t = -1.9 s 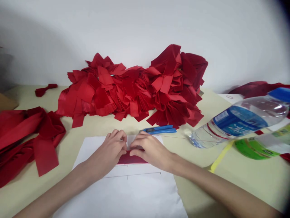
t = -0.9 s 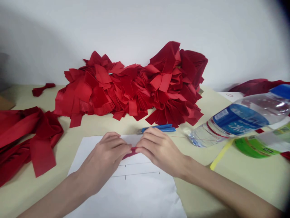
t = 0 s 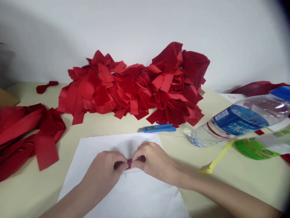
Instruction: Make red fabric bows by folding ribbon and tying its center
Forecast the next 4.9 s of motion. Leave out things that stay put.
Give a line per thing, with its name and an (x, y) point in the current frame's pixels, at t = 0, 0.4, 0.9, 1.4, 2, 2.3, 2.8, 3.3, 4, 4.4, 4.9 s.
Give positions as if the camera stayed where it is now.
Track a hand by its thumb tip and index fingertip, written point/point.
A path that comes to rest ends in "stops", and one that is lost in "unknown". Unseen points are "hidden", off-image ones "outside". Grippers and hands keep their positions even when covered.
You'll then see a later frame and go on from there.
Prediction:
left hand: (122, 161)/(123, 174) (124, 161)/(123, 166) (124, 160)/(122, 168) (122, 162)/(126, 170) (124, 170)/(123, 178) (118, 167)/(122, 174) (127, 159)/(124, 168) (123, 158)/(119, 166) (122, 157)/(121, 163) (116, 163)/(122, 171) (116, 170)/(120, 177)
right hand: (136, 162)/(132, 166) (133, 162)/(136, 162) (132, 159)/(133, 161) (133, 161)/(135, 165) (134, 166)/(137, 168) (131, 165)/(135, 165) (136, 158)/(139, 161) (134, 156)/(136, 161) (131, 158)/(132, 159) (133, 161)/(136, 164) (134, 165)/(135, 166)

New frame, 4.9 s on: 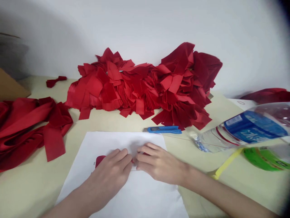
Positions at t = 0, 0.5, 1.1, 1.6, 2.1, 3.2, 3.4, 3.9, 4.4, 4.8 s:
red ribbon bow: (133, 161) (131, 159) (149, 145) (148, 120) (126, 129) (135, 142) (135, 142) (136, 143) (135, 142) (138, 148)
plastic water bottle with blue label: (249, 127) (249, 127) (249, 127) (249, 127) (249, 127) (249, 127) (249, 127) (249, 127) (241, 125) (241, 125)
thin red thread: hidden hidden hidden hidden (163, 139) (178, 156) (181, 159) (164, 149) (140, 134) hidden
left hand: (120, 168)/(124, 175) (124, 159)/(124, 168) (140, 142)/(140, 154) (145, 123)/(149, 124) (125, 128)/(126, 133) (134, 140)/(134, 144) (135, 140)/(134, 144) (135, 142)/(137, 147) (135, 140)/(136, 144) (136, 147)/(136, 154)
right hand: (139, 164)/(139, 166) (132, 162)/(136, 158) (152, 144)/(152, 143) (173, 118)/(167, 115) (170, 139)/(172, 145) unknown

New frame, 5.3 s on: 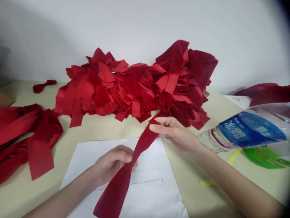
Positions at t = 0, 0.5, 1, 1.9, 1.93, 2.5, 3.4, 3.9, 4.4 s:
red ribbon bow: (133, 160) (133, 153) (136, 164) (133, 160) (133, 160) (133, 159) (135, 156) (132, 150) (131, 150)
thin red thread: hidden hidden hidden hidden hidden (140, 137) (139, 143) (139, 147) (142, 136)
left hand: (129, 160)/(130, 168) (133, 151)/(133, 157) (135, 164)/(138, 168) (134, 158)/(136, 162) (134, 156)/(136, 162) (134, 155)/(137, 157) (136, 152)/(142, 149) (131, 148)/(134, 146) (132, 146)/(134, 145)
right hand: (151, 123)/(158, 132) (135, 150)/(132, 151) (139, 164)/(137, 160) (137, 159)/(138, 147) (137, 158)/(138, 144) (152, 119)/(137, 129) (143, 128)/(134, 142) (141, 146)/(140, 149) (145, 137)/(144, 140)

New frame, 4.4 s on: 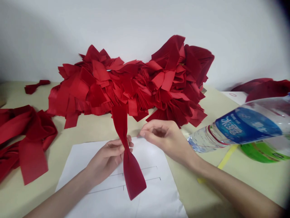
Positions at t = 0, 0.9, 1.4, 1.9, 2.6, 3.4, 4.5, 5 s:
red ribbon bow: (127, 150) (132, 152) (134, 154) (133, 153) (130, 151) (160, 216) (133, 156) (132, 167)
thin red thread: (137, 136) (133, 151) (135, 154) (134, 153) (136, 149) hidden (138, 156) (141, 164)
left hand: (127, 146)/(130, 145) (133, 150)/(131, 154) (133, 154)/(131, 155) (135, 151)/(131, 154) (131, 148)/(134, 157) outside (134, 152)/(134, 155) (135, 162)/(134, 170)
right hand: (141, 137)/(139, 140) (136, 149)/(137, 155) (138, 154)/(140, 156) (138, 153)/(138, 156) (138, 150)/(138, 154) (150, 215)/(147, 207) (141, 154)/(139, 161) (145, 162)/(145, 165)

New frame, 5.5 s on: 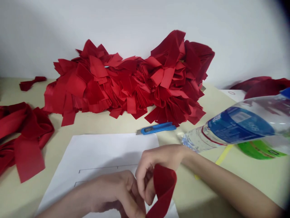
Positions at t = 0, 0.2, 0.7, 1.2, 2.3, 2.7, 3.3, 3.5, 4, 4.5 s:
red ribbon bow: (156, 209) (161, 208) (136, 159) (132, 155) (131, 162) (149, 208) (137, 159) (131, 155) (161, 207) (131, 155)
plastic water bottle with blue label: (238, 125) (238, 126) (240, 126) (239, 126) (241, 128) (240, 131) (237, 132) (237, 131) (233, 131) (234, 132)
thin red thread: (144, 192) (146, 208) (139, 160) (136, 157) (141, 156) (140, 155) (137, 155) stops
left hand: outside outside (137, 158)/(134, 164) (133, 152)/(132, 157) (133, 155)/(130, 166) (148, 211)/(145, 207) (138, 159)/(137, 163) (133, 151)/(132, 155) (142, 217)/outside (132, 152)/(131, 154)
right hand: (151, 199)/(151, 200) (143, 202)/(147, 203) (148, 160)/(147, 166) (144, 154)/(136, 163) (148, 156)/(147, 158) (149, 191)/(150, 187) (148, 163)/(146, 171) (142, 152)/(140, 160) (143, 197)/(143, 203) (143, 152)/(141, 160)

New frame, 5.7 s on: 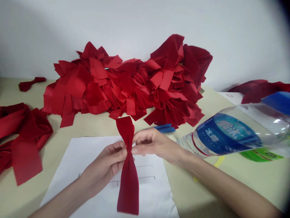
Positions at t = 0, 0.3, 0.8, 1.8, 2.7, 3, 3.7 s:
red ribbon bow: (129, 151) (128, 149) (124, 148) (121, 148) (129, 153) (129, 152) (132, 153)
blue utility knife: (161, 128) (161, 128) (152, 131) (145, 138) (155, 126) stops
plastic water bottle with blue label: (229, 133) (228, 132) (216, 117) stops
left hand: (130, 148)/(129, 151) (130, 146)/(132, 152) (128, 144)/(129, 150) (126, 142)/(124, 151) (131, 149)/(135, 156) (130, 149)/(135, 147) (132, 150)/(133, 150)
right hand: (131, 153)/(129, 149) (128, 151)/(131, 150) (150, 133)/(144, 128) (149, 134)/(142, 137) (135, 146)/(135, 151) (137, 146)/(137, 150) (137, 147)/(138, 152)

